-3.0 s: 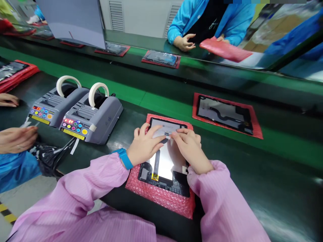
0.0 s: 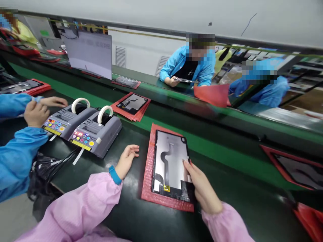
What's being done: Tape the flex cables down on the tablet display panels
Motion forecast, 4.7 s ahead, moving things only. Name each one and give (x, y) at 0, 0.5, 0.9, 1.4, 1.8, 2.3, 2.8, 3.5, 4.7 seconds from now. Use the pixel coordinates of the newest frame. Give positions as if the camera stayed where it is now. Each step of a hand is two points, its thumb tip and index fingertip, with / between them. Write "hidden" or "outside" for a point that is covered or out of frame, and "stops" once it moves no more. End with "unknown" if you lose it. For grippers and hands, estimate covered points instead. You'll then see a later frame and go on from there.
tablet display panel with flex cable: (171, 165) (167, 175) stops
red bubble wrap sleeve: (168, 169) (165, 178) stops
short white tape strip: (78, 157) (78, 155) (51, 142) (151, 177) (172, 163) (159, 160) (159, 159) (159, 164) hidden
short white tape strip: hidden hidden (53, 138) (147, 164) (159, 154) (154, 149) (154, 151) (158, 157) (167, 158)
left hand: (136, 152)/(137, 148) (76, 159)/(89, 166) (48, 137)/(58, 144) (143, 181)/(141, 185) (157, 162)/(160, 158) (157, 164)/(156, 149) (157, 167)/(157, 151) (154, 161)/(159, 158) (165, 168)/(169, 162)

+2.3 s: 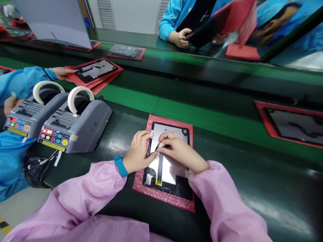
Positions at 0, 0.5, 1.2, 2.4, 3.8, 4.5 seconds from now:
tablet display panel with flex cable: (298, 126) (298, 126) (298, 126) (298, 126) (163, 129) (185, 152)
red bubble wrap sleeve: (293, 125) (293, 125) (293, 125) (293, 125) (157, 131) (159, 153)
short white tape strip: (151, 134) (152, 137) (156, 144) (168, 143) hidden hidden
left hand: (156, 152)/(153, 135) (156, 154)/(155, 137) (152, 149)/(157, 144) (165, 155)/(171, 147) (156, 137)/(158, 134) (151, 125)/(150, 127)
right hand: (156, 150)/(159, 151) (155, 151)/(159, 150) (162, 140)/(163, 142) (170, 138)/(176, 141) (175, 137)/(172, 124) (203, 162)/(198, 157)

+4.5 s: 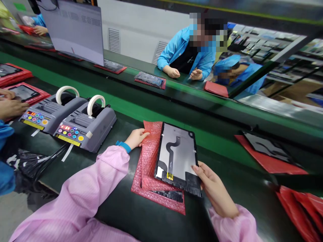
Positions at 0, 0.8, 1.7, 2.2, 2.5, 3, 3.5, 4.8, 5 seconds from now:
tablet display panel with flex cable: (178, 158) (166, 161) (161, 163) stops
red bubble wrap sleeve: (156, 158) (160, 165) stops
short white tape strip: (67, 153) (67, 153) (68, 150) (11, 130) (141, 165) (160, 152) (152, 153) hidden hidden
short white tape strip: hidden hidden hidden (9, 127) (141, 155) (147, 137) (150, 148) (163, 145) (163, 145)
left hand: (150, 134)/(149, 136) (149, 134)/(145, 135) (54, 156)/(65, 167) (32, 131)/(36, 139) (135, 174)/(137, 175) (146, 147)/(149, 145) (138, 158)/(153, 157) (158, 156)/(163, 150) (158, 155)/(162, 149)
right hand: (192, 165)/(188, 163) (180, 169)/(178, 168) unknown

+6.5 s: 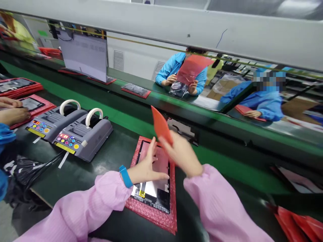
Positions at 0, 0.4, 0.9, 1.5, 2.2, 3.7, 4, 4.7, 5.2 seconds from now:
tablet display panel with flex cable: (183, 131) (177, 128) (178, 125) (169, 142) (153, 173) stops
red bubble wrap sleeve: (161, 126) (161, 173) (156, 168) (151, 179) (149, 183) (151, 179) stops
short white tape strip: hidden hidden hidden hidden hidden (44, 163) (11, 155) (51, 138) (146, 173)
short white tape strip: hidden hidden hidden hidden hidden hidden (58, 159) (67, 149) (150, 165)
left hand: (166, 173)/(157, 142) (146, 157)/(148, 151) (143, 158)/(141, 153) (138, 153)/(137, 152) (139, 156)/(139, 152) (45, 172)/(55, 171) (36, 160)/(28, 147) (63, 148)/(58, 133) (145, 173)/(152, 170)
right hand: (167, 137)/(163, 134) (192, 143)/(187, 136) (194, 135)/(193, 132) (197, 155)/(194, 145) (167, 185)/(169, 174) unknown

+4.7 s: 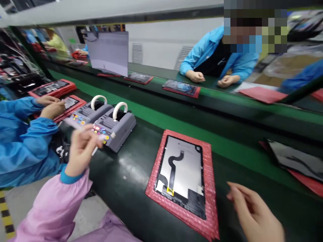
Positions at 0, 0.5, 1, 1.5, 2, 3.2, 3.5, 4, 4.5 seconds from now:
tablet display panel with flex cable: (298, 160) (298, 160) (298, 160) (298, 160) (298, 160) (298, 160) (239, 131) (284, 99) (163, 142)
red bubble wrap sleeve: (300, 173) (300, 173) (300, 173) (300, 173) (300, 173) (300, 173) (229, 138) (256, 114) (142, 148)
short white tape strip: (90, 128) (179, 170) (181, 157) (172, 157) (172, 158) hidden hidden hidden hidden
short white tape strip: (101, 138) (179, 162) (162, 143) (158, 139) (173, 150) (183, 153) hidden hidden hidden
left hand: (98, 137)/(94, 124) (175, 169)/(184, 167) (164, 152)/(166, 139) (170, 163)/(167, 142) (168, 158)/(169, 150) (181, 163)/(188, 158) (179, 159)/(188, 157) (181, 161)/(193, 153) (169, 172)/(173, 162)
right hand: (233, 190)/(230, 187) (181, 168)/(181, 162) (183, 155)/(182, 161) (173, 157)/(174, 161) (182, 149)/(182, 147) (201, 153)/(206, 158) (234, 148)/(231, 137) (278, 121)/(270, 114) (172, 185)/(180, 159)

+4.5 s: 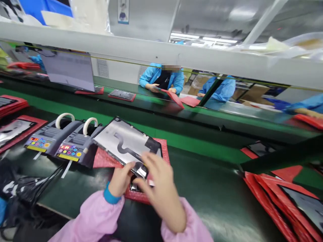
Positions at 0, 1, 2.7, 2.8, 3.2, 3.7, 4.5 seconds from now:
tablet display panel with flex cable: (127, 145) (158, 160) (151, 165) stops
red bubble wrap sleeve: (114, 155) (147, 168) (151, 170) stops
short white tape strip: hidden hidden outside outside (147, 179) (166, 152) (143, 159)
left hand: (139, 169)/(141, 161) (138, 146)/(135, 143) (35, 152)/(17, 149) (40, 154)/(24, 148) (145, 188)/(153, 190) (146, 192)/(156, 191) (149, 189)/(158, 183)
right hand: (139, 176)/(142, 156) (173, 166)/(170, 164) unknown

